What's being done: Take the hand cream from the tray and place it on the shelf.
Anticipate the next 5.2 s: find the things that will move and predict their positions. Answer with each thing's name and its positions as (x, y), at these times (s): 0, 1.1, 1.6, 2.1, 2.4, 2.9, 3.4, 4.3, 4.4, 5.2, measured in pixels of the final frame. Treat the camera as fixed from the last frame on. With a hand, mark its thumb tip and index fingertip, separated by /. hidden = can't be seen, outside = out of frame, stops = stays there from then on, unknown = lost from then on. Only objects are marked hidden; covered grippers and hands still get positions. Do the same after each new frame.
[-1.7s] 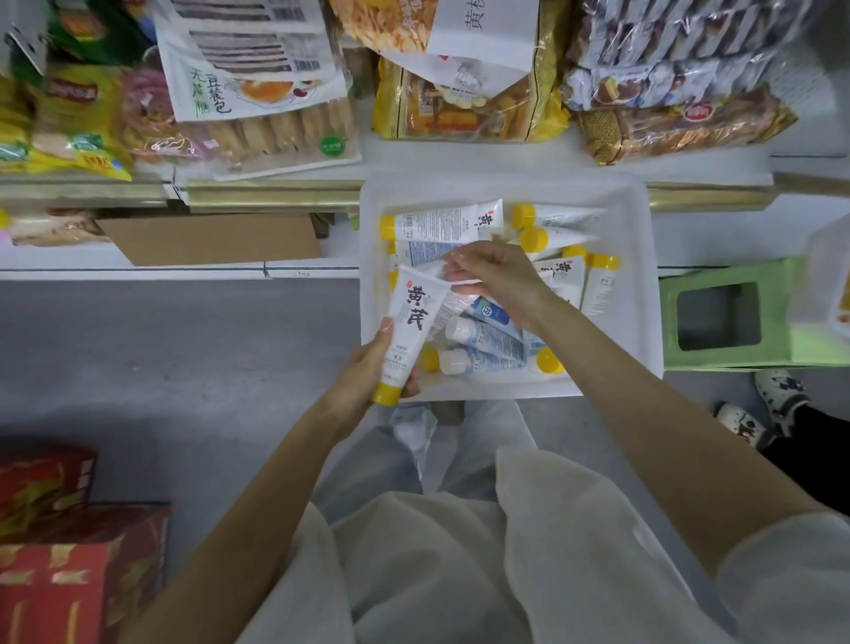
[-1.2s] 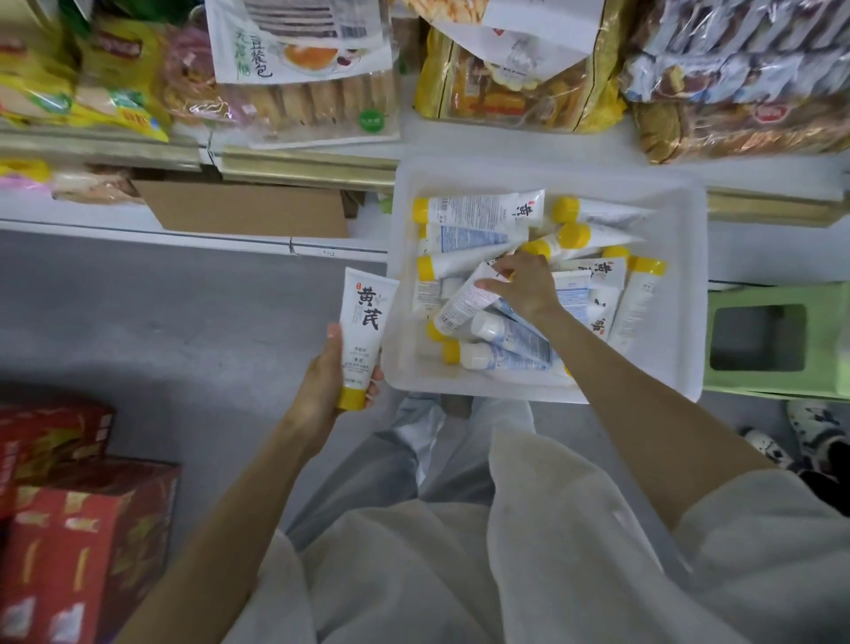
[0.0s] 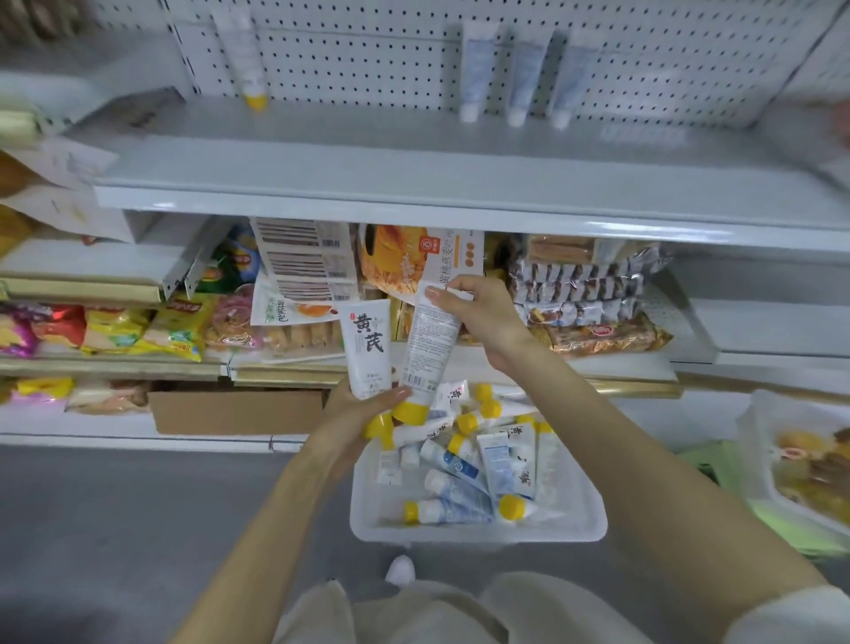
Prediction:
white hand cream tube with yellow cap: (369, 361) (166, 263) (67, 114) (177, 90) (186, 85) (186, 82) (189, 86) (267, 83) (282, 78) (333, 62)
white hand cream tube with yellow cap: (429, 352) (293, 242) (223, 119) (283, 94) (290, 71) (295, 62) stops
left hand: (410, 397)/(404, 372) (218, 277)/(228, 270) (102, 130)/(114, 132) (198, 114)/(191, 94) (210, 125)/(196, 96) (212, 131)/(199, 105) (207, 131)/(202, 110) (273, 137)/(269, 125) (272, 135)/(269, 122) (277, 147)/(280, 129)
right hand: (426, 290)/(438, 303) (295, 246)/(298, 235) (226, 132)/(241, 125) (285, 108)/(293, 95) (291, 93)/(298, 80) (292, 89)/(302, 83) (294, 87)/(307, 81) (265, 116)/(268, 95) (284, 113)/(288, 97) (335, 95)/(348, 89)

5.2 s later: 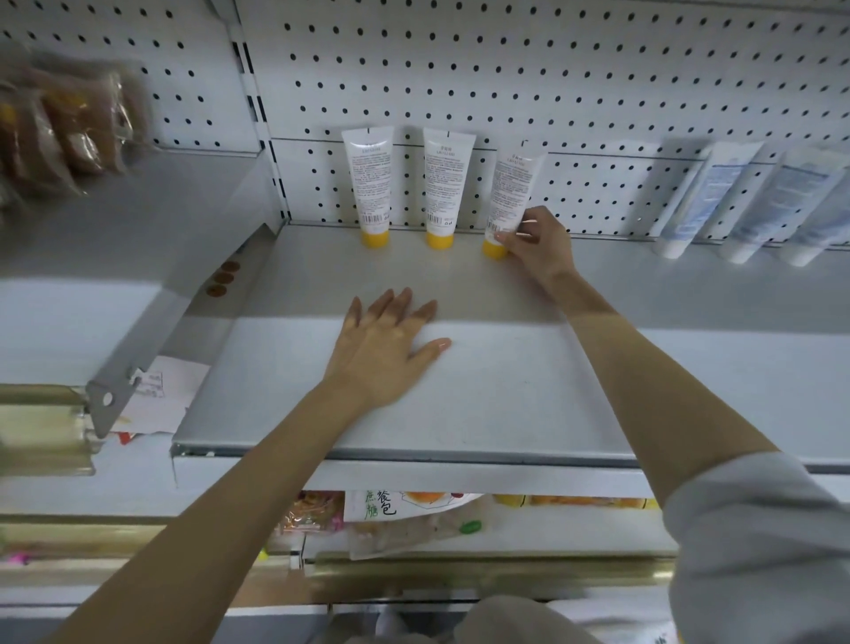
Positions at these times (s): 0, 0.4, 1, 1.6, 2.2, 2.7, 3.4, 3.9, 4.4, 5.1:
left hand: (444, 338)/(433, 296) (443, 338)/(432, 298) (442, 339)/(432, 298) (441, 336)/(432, 298) (519, 495)/(502, 407) outside outside outside outside outside
right hand: (497, 233)/(512, 222) (501, 232)/(509, 220) (501, 230)/(510, 220) (516, 261)/(527, 240) (611, 524)/(634, 428) outside outside outside outside outside

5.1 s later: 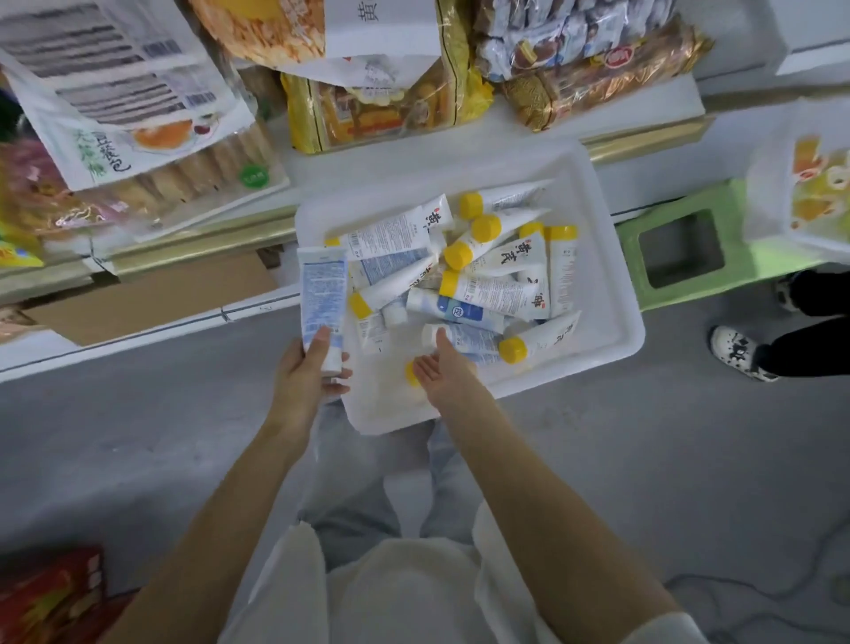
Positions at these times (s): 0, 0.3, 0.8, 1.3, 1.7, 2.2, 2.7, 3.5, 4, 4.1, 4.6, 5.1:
white and blue hand cream tube: (323, 305) (306, 253) (363, 231) (416, 145) outside hidden outside outside outside outside outside outside
white and blue hand cream tube: (465, 340) (465, 340) (443, 340) (497, 154) outside outside outside outside outside outside outside outside
left hand: (324, 327)/(335, 336) (300, 274)/(305, 286) (349, 248)/(354, 265) (393, 187)/(410, 201) (290, 34)/outside outside outside outside outside outside outside outside
right hand: (430, 324)/(422, 347) (452, 332)/(430, 350) (425, 327)/(419, 348) (454, 233)/(436, 229) (406, 97)/(389, 45) outside outside outside outside outside outside outside

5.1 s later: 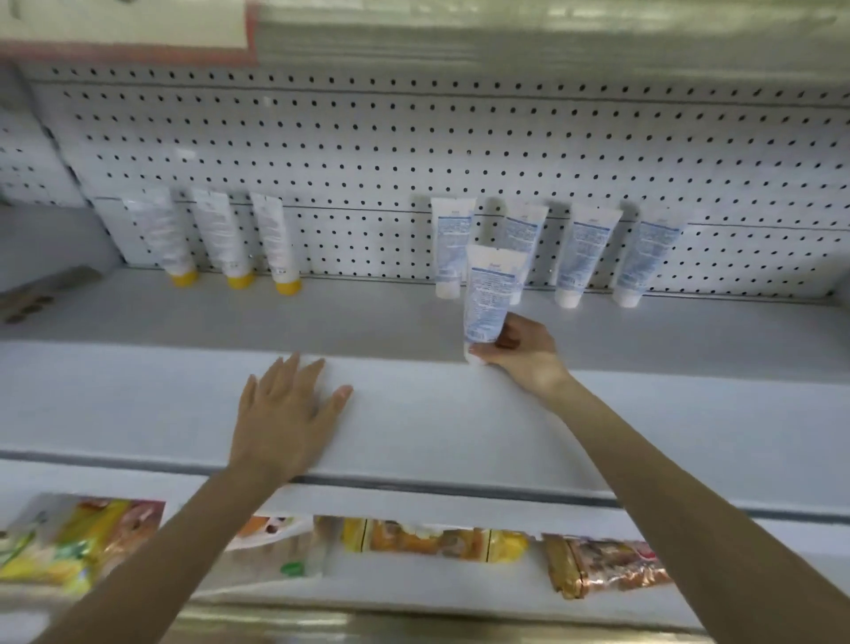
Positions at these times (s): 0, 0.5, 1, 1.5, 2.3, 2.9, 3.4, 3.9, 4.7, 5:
white and blue hand cream tube: (489, 300) (451, 269) stops
left hand: (350, 386)/(321, 359) (334, 394)/(316, 354) (333, 392)/(316, 357) (333, 390)/(315, 362) outside outside outside outside outside outside
right hand: (475, 352)/(480, 328) (440, 313)/(455, 307) (441, 313)/(453, 304) (437, 381)/(471, 339) outside outside outside outside outside outside

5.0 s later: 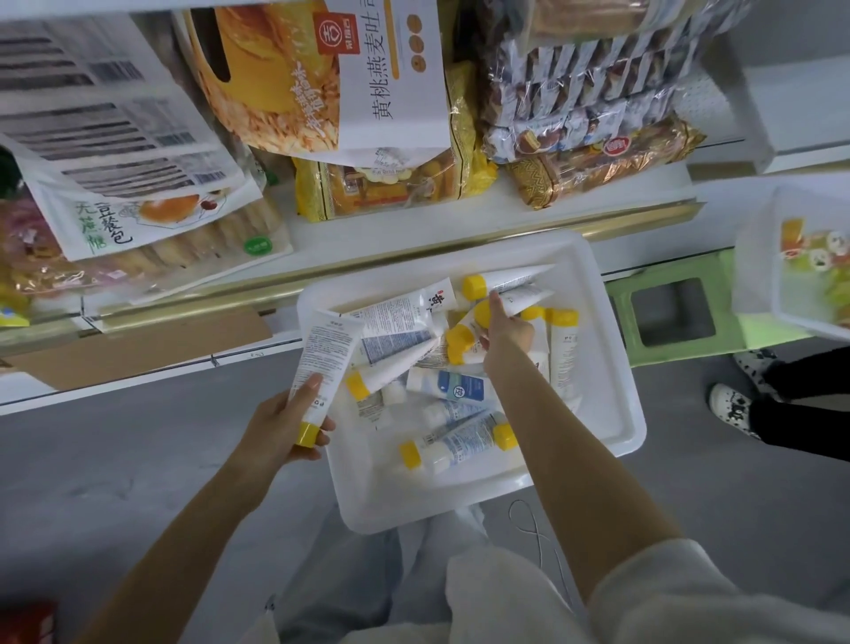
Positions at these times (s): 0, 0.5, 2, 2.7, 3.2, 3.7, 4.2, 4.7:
white hand cream tube with yellow cap: (323, 373) (317, 379) hidden outside outside outside outside outside
white hand cream tube with yellow cap: (513, 303) (490, 334) hidden outside outside outside outside outside
left hand: (317, 373)/(329, 396) (319, 381)/(334, 390) outside outside outside outside outside outside
right hand: (490, 286)/(488, 317) (477, 351)/(467, 361) outside outside outside outside outside outside

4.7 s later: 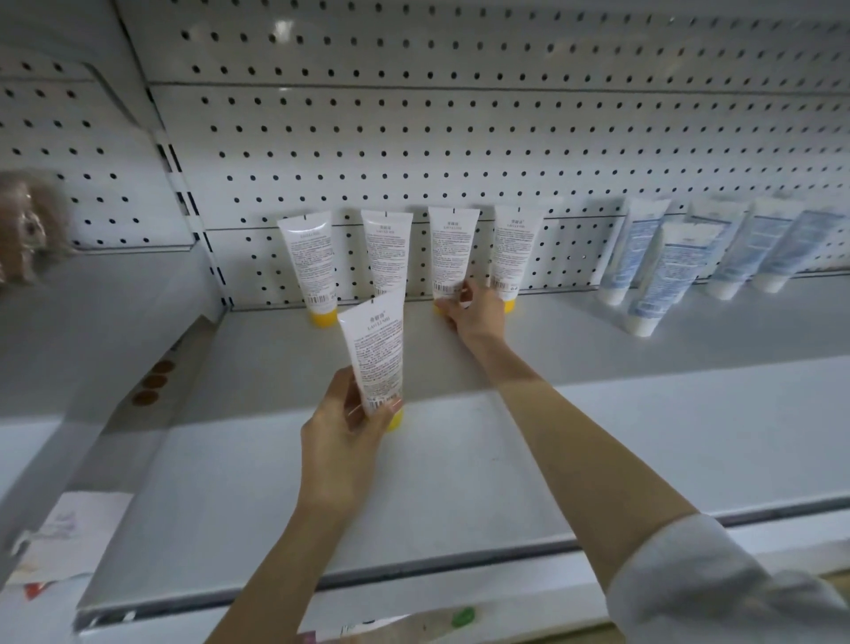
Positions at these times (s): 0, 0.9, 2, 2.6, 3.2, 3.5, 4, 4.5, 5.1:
white hand cream tube with yellow cap: (377, 359) (539, 350) (571, 255) (568, 257) (572, 261) (572, 261) hidden hidden hidden
left hand: (393, 402)/(382, 374) (542, 388)/(512, 374) (534, 374)/(504, 340) (533, 374)/(502, 340) (553, 391)/(517, 355) (738, 567)/(653, 479) outside outside outside
right hand: (437, 302)/(453, 296) (534, 381)/(527, 352) (563, 276)/(570, 262) (563, 283)/(567, 270) (636, 400)/(632, 365) (794, 586)/(757, 494) outside outside outside

